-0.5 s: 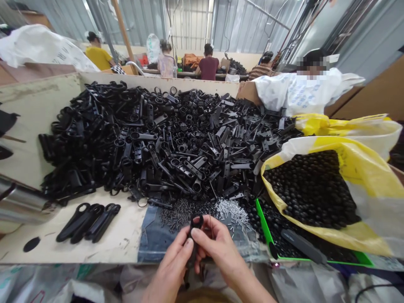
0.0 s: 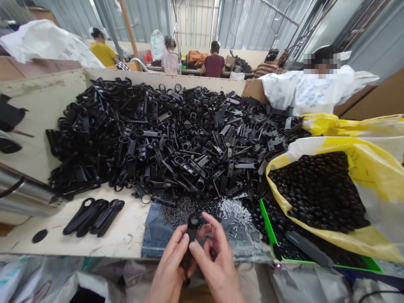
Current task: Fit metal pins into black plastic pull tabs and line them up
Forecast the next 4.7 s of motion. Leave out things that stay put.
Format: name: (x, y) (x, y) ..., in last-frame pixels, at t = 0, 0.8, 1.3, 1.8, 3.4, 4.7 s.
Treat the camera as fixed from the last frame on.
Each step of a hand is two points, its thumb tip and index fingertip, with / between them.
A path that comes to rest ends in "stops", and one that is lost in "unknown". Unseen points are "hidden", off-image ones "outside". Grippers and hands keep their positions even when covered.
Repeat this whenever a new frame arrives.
black plastic pull tab with ring end: (189, 241) (183, 232) (183, 233) (189, 234) hidden (121, 223)
left hand: (188, 232)/(188, 224) (181, 229)/(176, 219) (180, 229)/(176, 220) (192, 232)/(189, 224) unknown
right hand: (194, 241)/(201, 220) (191, 248)/(183, 235) (190, 246)/(182, 238) (194, 230)/(197, 225) (208, 175)/(209, 175) (209, 196)/(204, 192)

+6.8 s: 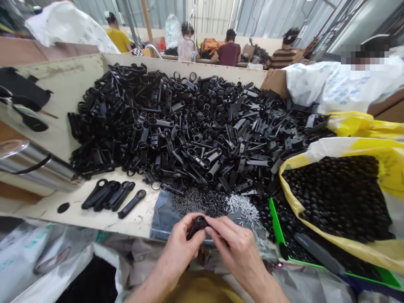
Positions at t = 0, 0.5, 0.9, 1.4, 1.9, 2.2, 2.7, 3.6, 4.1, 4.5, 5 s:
black plastic pull tab with ring end: (196, 228) (196, 246) (191, 273) (194, 261) (197, 263) (194, 283) (189, 271) (190, 269) (198, 227) (180, 226) (181, 222)
small round black plastic ring: (201, 222) (210, 222) (217, 222) stops
thin pick tool with black handle: (230, 239) (230, 251) (229, 257) (229, 265) (228, 274) (227, 269) (227, 263) (223, 264) (222, 246) (221, 233) (220, 218)
left hand: (211, 231)/(207, 219) (206, 255)/(210, 234) (205, 286)/(210, 260) (204, 265)/(209, 254) (205, 266)/(207, 244) (203, 281)/(211, 276) (210, 284)/(201, 265) (200, 272)/(200, 258) (198, 228)/(198, 234) (190, 223)/(187, 234) (196, 218)/(193, 230)
right hand: (211, 227)/(202, 220) (214, 239)/(206, 238) (212, 271)/(200, 268) (213, 260)/(203, 259) (212, 257)/(205, 251) (217, 269)/(205, 261) (207, 258)/(199, 248) (200, 263)/(194, 246) (219, 219)/(212, 218) (205, 213)/(199, 218) (198, 219)/(195, 224)

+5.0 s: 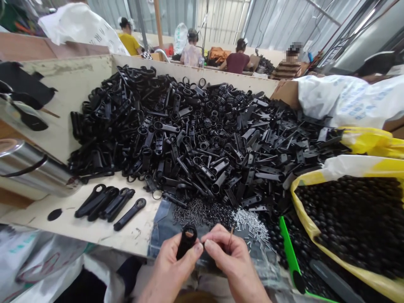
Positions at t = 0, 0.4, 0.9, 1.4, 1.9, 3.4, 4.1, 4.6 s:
black plastic pull tab with ring end: (186, 242) (186, 243) (193, 245) (193, 245) (195, 260) (189, 252) (188, 249) (182, 248)
thin pick tool with black handle: (230, 241) (233, 254) (239, 264) (237, 268) (233, 267) hidden hidden hidden
left hand: (204, 240)/(198, 253) (206, 240)/(198, 252) (212, 241)/(205, 250) (210, 241)/(202, 252) (205, 270)/(208, 255) (192, 258)/(187, 240) (193, 251)/(194, 243) (196, 250)/(189, 237)
right hand: (205, 240)/(200, 245) (207, 247)/(205, 250) (214, 251)/(210, 248) (213, 253)/(209, 246) (209, 255)/(205, 249) (210, 261)/(196, 256) (212, 265)/(197, 253) (224, 271)/(215, 269)

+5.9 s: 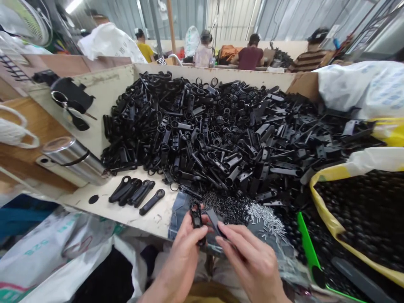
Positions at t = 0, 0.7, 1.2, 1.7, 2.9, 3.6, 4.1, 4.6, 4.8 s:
black plastic pull tab with ring end: (198, 224) (204, 223) (212, 242) (145, 191) (148, 198) stops
black plastic pull tab with ring end: hidden hidden hidden hidden (201, 246) (207, 248) (211, 249) (215, 247) (213, 247)
small round black plastic ring: (237, 230) (237, 230) (237, 230) (237, 231) (222, 235) (221, 243) (223, 246) (222, 245) (219, 243)
flat black plastic cover plate: (214, 221) (207, 226) hidden hidden hidden hidden hidden hidden hidden
left hand: (206, 223)/(203, 206) (210, 218)/(210, 212) (213, 244)/(202, 213) (152, 199)/(149, 182) (188, 236)/(200, 238) (211, 259)/(216, 234) (213, 261)/(217, 234) (216, 255)/(217, 238) (224, 244)/(225, 249)
right hand: (223, 239)/(214, 227) (214, 243)/(205, 232) (209, 238)/(214, 245) (235, 221)/(232, 216) (219, 240)/(218, 229) (223, 247)/(216, 236) (219, 247)/(222, 242) (221, 244)/(224, 246) (228, 245)/(223, 245)

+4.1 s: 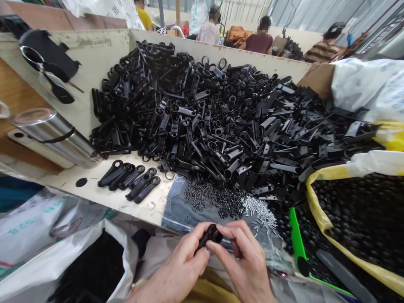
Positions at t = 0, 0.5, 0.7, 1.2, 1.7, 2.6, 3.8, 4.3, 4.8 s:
black plastic pull tab with ring end: (205, 239) (209, 237) (208, 237) (209, 236) (209, 238) (204, 246) (201, 210) stops
thin pick tool with black handle: hidden hidden hidden hidden (234, 248) (236, 239) hidden (249, 225) (244, 222)
left hand: (207, 250)/(212, 224) (209, 245)/(211, 228) (219, 235)/(219, 238) (217, 234)/(221, 232) (204, 242)/(214, 230) (216, 240)/(211, 230) (196, 210)/(201, 210) (198, 210)/(203, 209) (197, 208)/(201, 213)
right hand: (214, 237)/(218, 233) (217, 235)/(220, 237) (223, 236)/(218, 235) (226, 238)/(219, 234) (213, 236)/(209, 225) (215, 236)/(207, 220) (241, 216)/(235, 218) (233, 217)/(227, 220) (241, 216)/(232, 215)

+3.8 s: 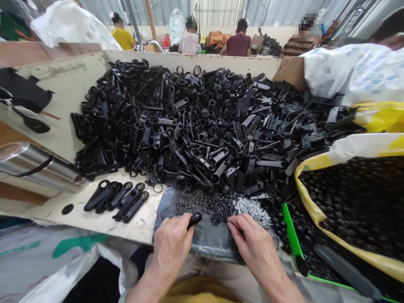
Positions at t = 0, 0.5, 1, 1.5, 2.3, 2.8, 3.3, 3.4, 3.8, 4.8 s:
black plastic pull tab with ring end: (192, 221) (192, 222) (190, 221) (180, 226) (189, 232) (196, 241) (194, 242) (195, 241) (190, 238) (190, 231)
thin pick tool with black handle: hidden (237, 231) (230, 230) (221, 228) (230, 238) (236, 244) (223, 246) (224, 248) hidden hidden
left hand: (186, 222)/(191, 221) (188, 221)/(194, 220) (187, 220)/(192, 225) (198, 222)/(195, 232) (206, 226)/(198, 236) (211, 239)/(207, 238) (198, 248)/(191, 229) (197, 248)/(193, 228) (194, 237)/(200, 244) (196, 236)/(194, 231)
right hand: (231, 221)/(227, 225) (219, 226)/(216, 229) (225, 224)/(220, 223) (202, 225)/(198, 228) (209, 231)/(206, 231) (214, 236)/(211, 234) (203, 241)/(199, 240) (203, 241)/(200, 243) (207, 252)/(194, 241) (215, 247)/(199, 234)

